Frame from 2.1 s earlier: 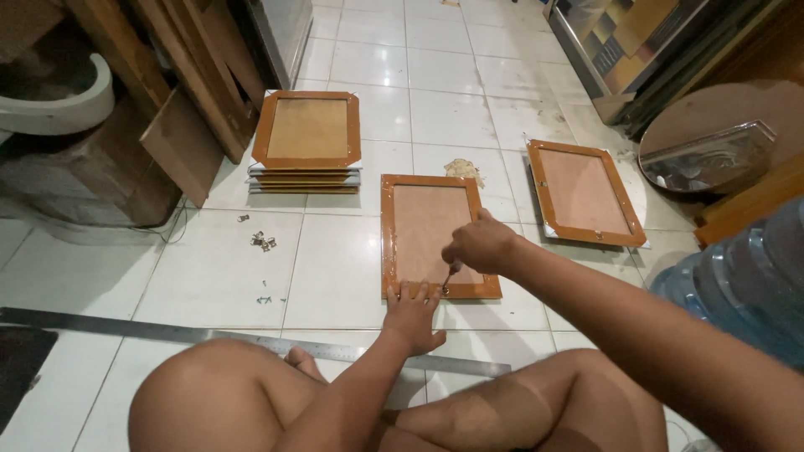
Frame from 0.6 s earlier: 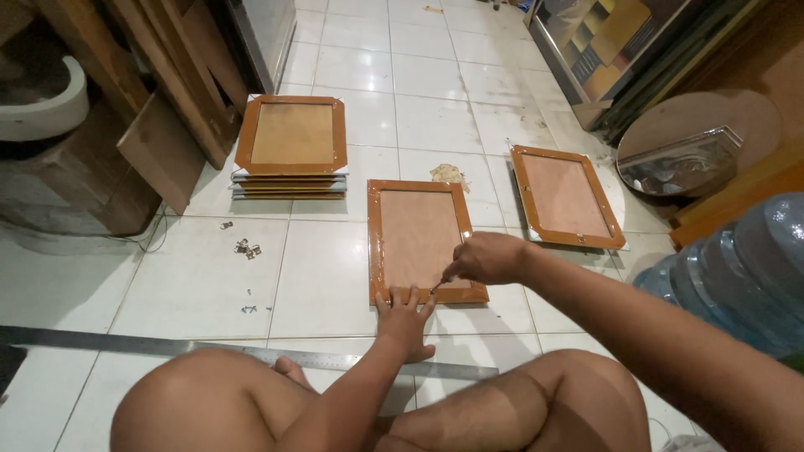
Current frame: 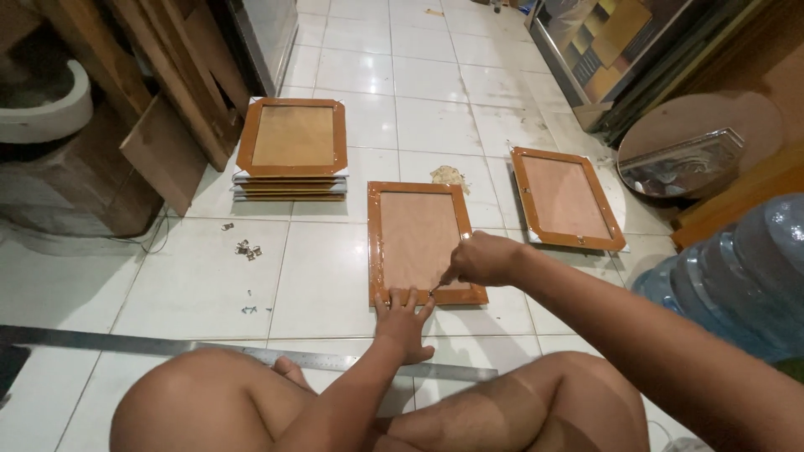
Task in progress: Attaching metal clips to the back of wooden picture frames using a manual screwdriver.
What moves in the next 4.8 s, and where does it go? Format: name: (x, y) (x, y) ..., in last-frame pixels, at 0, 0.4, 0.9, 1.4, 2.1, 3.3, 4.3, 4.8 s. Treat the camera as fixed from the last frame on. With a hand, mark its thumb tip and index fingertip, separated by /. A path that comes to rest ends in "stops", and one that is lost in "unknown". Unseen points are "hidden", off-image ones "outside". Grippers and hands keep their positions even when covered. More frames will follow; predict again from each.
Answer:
right hand: (461, 277)/(444, 280) (435, 253)/(445, 267) (466, 272)/(449, 274) (445, 268)/(460, 277) (438, 268)/(444, 274) (436, 251)/(449, 259) (468, 262)/(449, 270) (452, 251)/(462, 265)

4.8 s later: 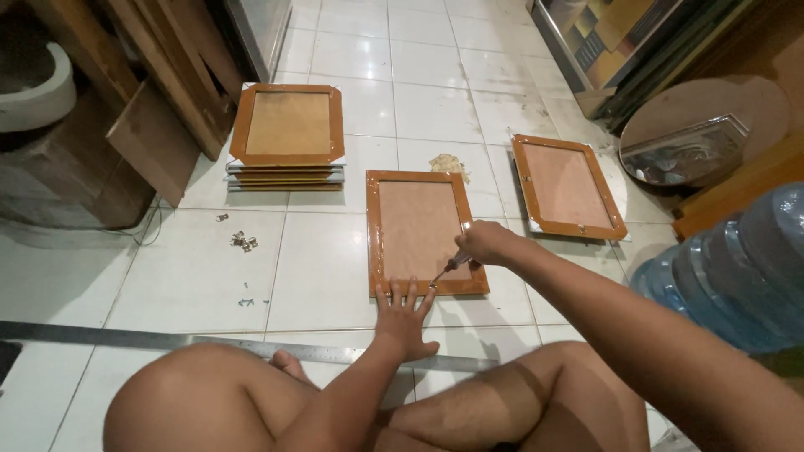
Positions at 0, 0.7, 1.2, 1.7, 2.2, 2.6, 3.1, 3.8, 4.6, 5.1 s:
screwdriver with red and black handle: (451, 264) (444, 263) (442, 266) (488, 281) (524, 293) (525, 303) hidden hidden (517, 301) (517, 301)
wooden picture frame: (423, 231) (424, 231) (425, 231) (425, 222) (425, 222) (425, 222) (425, 222) (440, 208) (537, 170) (595, 170)
left hand: (434, 346)/(432, 291) (432, 342)/(431, 291) (435, 348)/(433, 292) (427, 322)/(416, 289) (359, 327)/(345, 298) (369, 334)/(353, 303) (379, 274)/(358, 265) (391, 258)/(391, 240) (499, 231)/(490, 209) (554, 221)/(539, 202)
right hand: (452, 242)/(461, 257) (436, 248)/(445, 250) (439, 260)/(436, 262) (445, 285)/(453, 291) (531, 310)/(535, 302) (534, 347)/(542, 324) (495, 279)/(498, 276) (502, 254)/(503, 255) (592, 220)/(596, 212) (638, 223)/(635, 225)

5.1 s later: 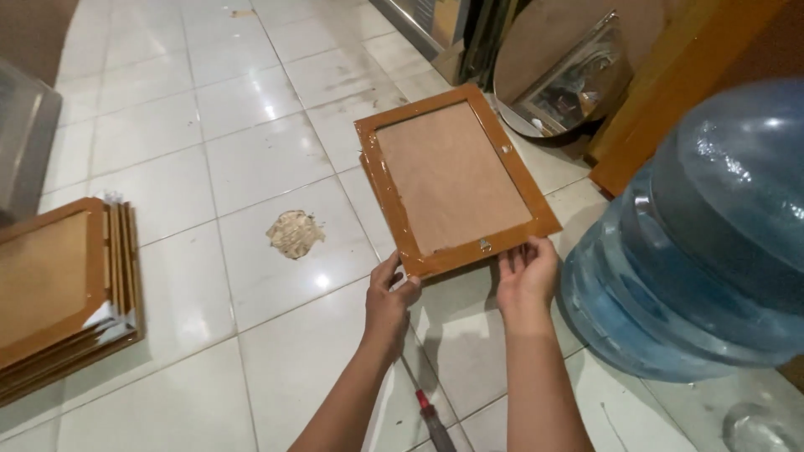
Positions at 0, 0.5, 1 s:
left hand: (419, 279)/(400, 251) (420, 278)/(398, 252) (383, 312)/(355, 276)
right hand: (530, 232)/(533, 228) (523, 228)/(528, 227) (512, 244)/(538, 232)

